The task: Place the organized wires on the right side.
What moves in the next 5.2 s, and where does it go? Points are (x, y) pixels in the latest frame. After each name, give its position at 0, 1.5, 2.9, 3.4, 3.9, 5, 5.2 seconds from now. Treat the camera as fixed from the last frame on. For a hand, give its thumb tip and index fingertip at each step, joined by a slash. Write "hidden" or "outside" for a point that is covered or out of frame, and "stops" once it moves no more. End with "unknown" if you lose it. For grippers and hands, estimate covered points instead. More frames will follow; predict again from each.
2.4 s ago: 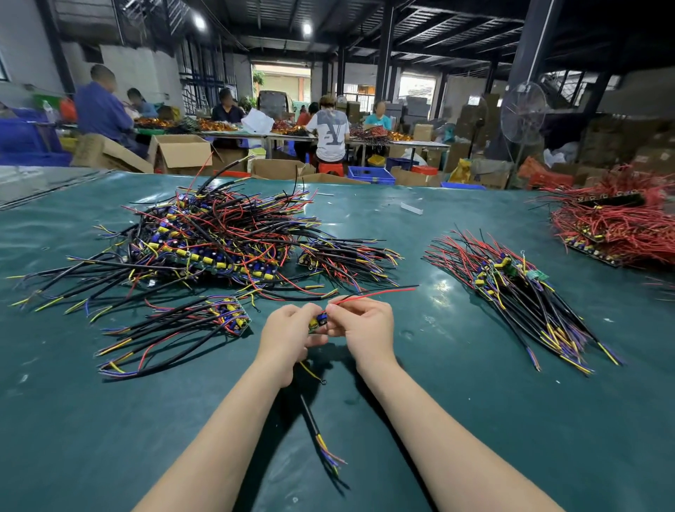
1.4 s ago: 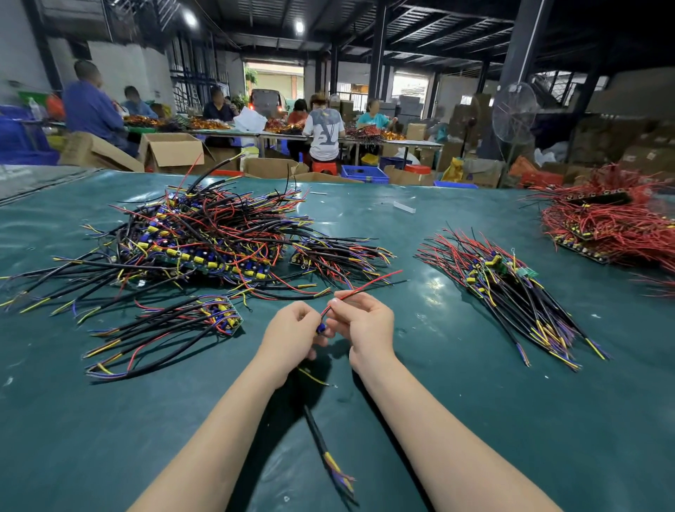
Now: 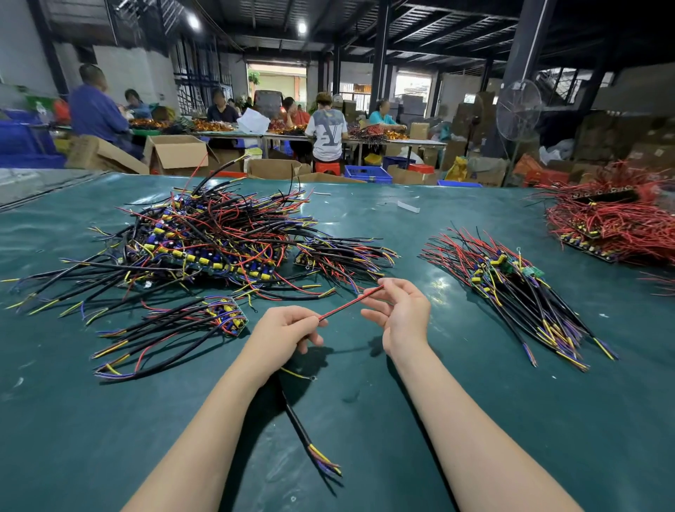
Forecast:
black and red wire assembly with small circuit board: (308, 325) (329, 322) (319, 314) (327, 320) (332, 337) (281, 285) (282, 281)
left hand: (313, 318)/(328, 326) (329, 331)/(330, 318) (320, 321)/(324, 311) (327, 327)/(329, 318) (333, 347)/(335, 334) (274, 276)/(271, 279) (277, 272)/(272, 276)
right hand: (383, 281)/(378, 282) (338, 298)/(341, 297) (316, 308)/(313, 303) (338, 295)/(338, 294) (394, 283)/(397, 283) (315, 301)/(304, 298) (311, 294)/(309, 297)

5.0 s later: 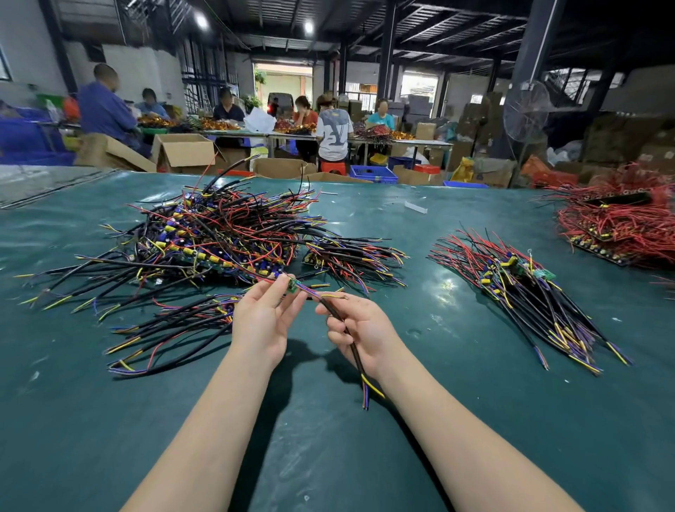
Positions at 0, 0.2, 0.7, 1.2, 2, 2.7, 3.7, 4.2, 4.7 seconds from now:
black and red wire assembly with small circuit board: (292, 284) (294, 280) (293, 283) (297, 277) (268, 286) (266, 293) (176, 290) (189, 287) (199, 281)
left hand: (286, 275)/(283, 278) (289, 272)/(284, 275) (286, 272)/(285, 277) (310, 274)/(296, 269) (291, 288)/(280, 281) (277, 292)/(268, 287) (174, 277)/(173, 279) (184, 271)/(187, 273) (194, 266)/(197, 270)
right hand: (326, 301)/(316, 298) (323, 294)/(320, 297) (320, 295)/(323, 300) (330, 290)/(338, 310) (305, 321)/(289, 305) (299, 333)/(287, 330) (299, 324)/(301, 342) (312, 319)/(302, 344) (308, 337)/(306, 347)

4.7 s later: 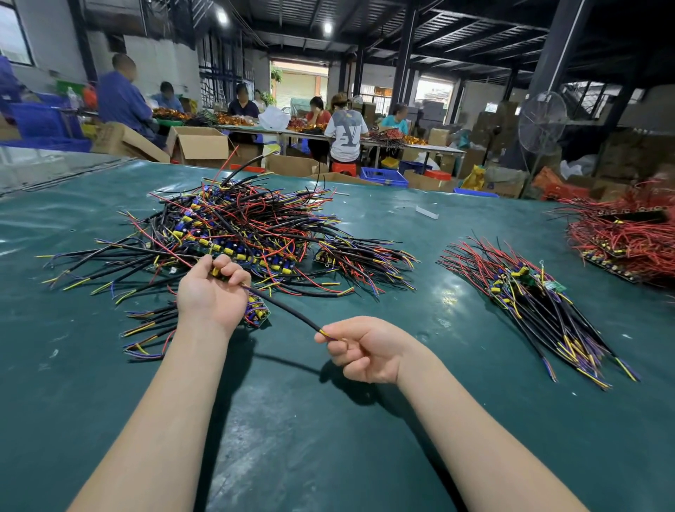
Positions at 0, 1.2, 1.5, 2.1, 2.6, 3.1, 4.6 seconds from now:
black and red wire assembly with small circuit board: (217, 271) (211, 283) (195, 287) (335, 318) (349, 322) (369, 330) (369, 339)
left hand: (212, 257)/(216, 261) (204, 262)/(200, 268) (190, 265)/(186, 271) (361, 308)/(357, 313) (361, 318)/(373, 327) (373, 335)/(387, 342) (373, 348)/(385, 343)
right hand: (319, 333)/(317, 342) (282, 389)/(305, 419) (290, 366)/(273, 368) (346, 291)/(336, 300) (357, 297)/(360, 301) (396, 292)/(400, 290) (398, 301)/(401, 301)

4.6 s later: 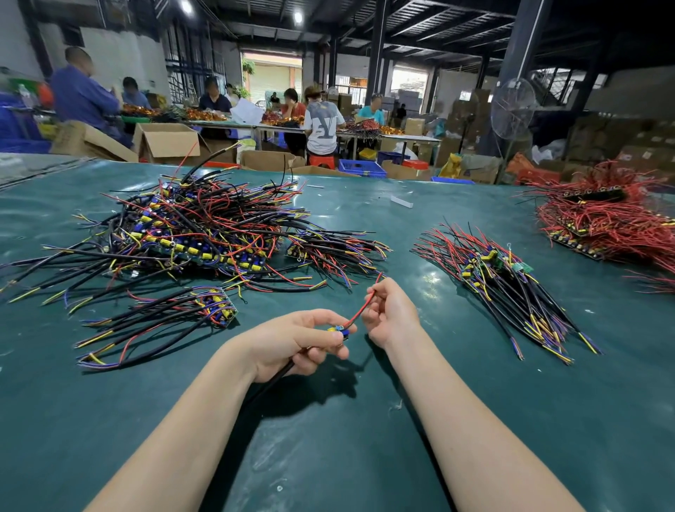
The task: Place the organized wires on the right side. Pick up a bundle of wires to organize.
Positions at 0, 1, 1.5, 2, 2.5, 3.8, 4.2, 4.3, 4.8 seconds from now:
black and red wire assembly with small circuit board: (339, 331) (275, 286) (270, 289) (245, 286) (222, 279) (460, 262) (465, 274) stops
left hand: (342, 340)/(353, 335) (283, 281)/(274, 278) (275, 275)/(267, 274) (247, 277)/(246, 275) (218, 276)/(204, 261) (255, 257)/(264, 261) (257, 269)/(262, 273) (263, 272)/(266, 275) (229, 302)/(219, 295)
right hand: (368, 292)/(370, 291) (311, 288)/(315, 301) (301, 306)/(293, 310) (309, 303)/(304, 312) (343, 294)/(338, 300) (470, 287)/(467, 292) (519, 303)/(522, 291) (490, 296)/(492, 284) (333, 313)/(320, 312)

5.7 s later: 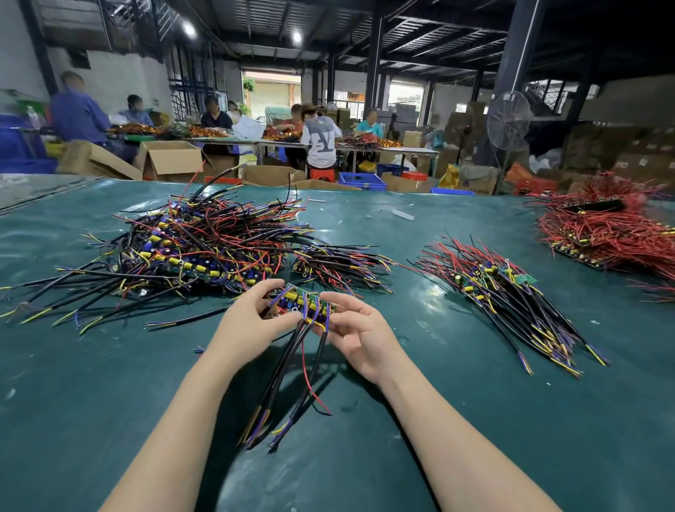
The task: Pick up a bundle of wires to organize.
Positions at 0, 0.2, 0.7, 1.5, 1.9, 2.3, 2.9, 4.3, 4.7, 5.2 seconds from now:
small bundle of wires on a circuit board strip: (295, 338) (302, 338) (325, 341) (314, 337) (275, 338) (221, 351) stops
black and red wire assembly with small circuit board: hidden hidden hidden (343, 303) (394, 302) (362, 296) (351, 296) (338, 329) stops
left hand: (300, 311)/(294, 283) (307, 307)/(299, 303) (321, 314)/(327, 302) (297, 299)/(299, 302) (264, 299)/(265, 302) (311, 300)/(312, 293) (313, 316)/(322, 326) (338, 337)/(346, 342) (337, 336)/(336, 331) (337, 331)/(340, 332)
right hand: (324, 324)/(316, 302) (321, 317)/(317, 291) (333, 314)/(323, 307) (343, 298)/(343, 294) (396, 295)/(403, 292) (349, 304)/(356, 290) (346, 298)/(355, 292) (325, 310)/(321, 320) (327, 312)/(325, 323) (328, 319)/(332, 313)

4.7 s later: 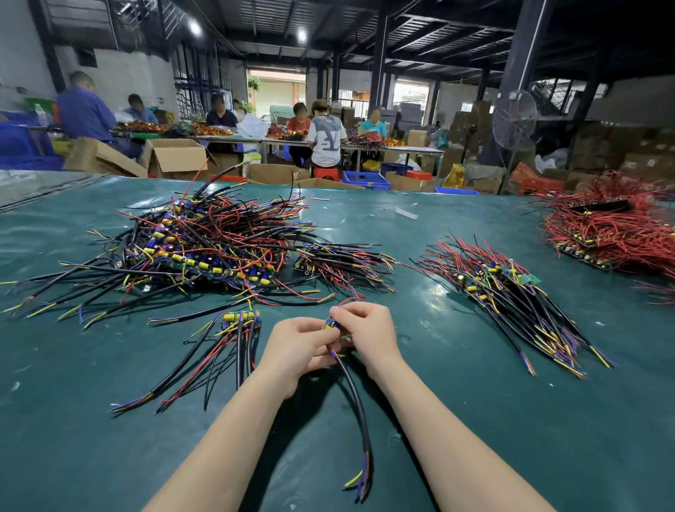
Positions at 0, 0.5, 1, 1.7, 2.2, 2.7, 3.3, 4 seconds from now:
black and red wire assembly with small circuit board: (333, 325) (336, 329) (333, 326) (333, 330) (319, 343) (321, 352) (324, 348) (314, 345)
left hand: (339, 333)/(338, 328) (339, 329)/(342, 330) (331, 325)/(334, 324) (331, 329)/(335, 327) (322, 334)/(325, 331) (331, 336)/(343, 339) (331, 333)/(348, 339) (329, 319)/(339, 317)
right hand: (329, 310)/(327, 320) (330, 317)/(334, 311) (326, 313)/(331, 316) (328, 317)/(329, 305) (334, 307)/(333, 307) (351, 298)/(356, 293) (362, 293)/(368, 292) (367, 281)/(363, 286)

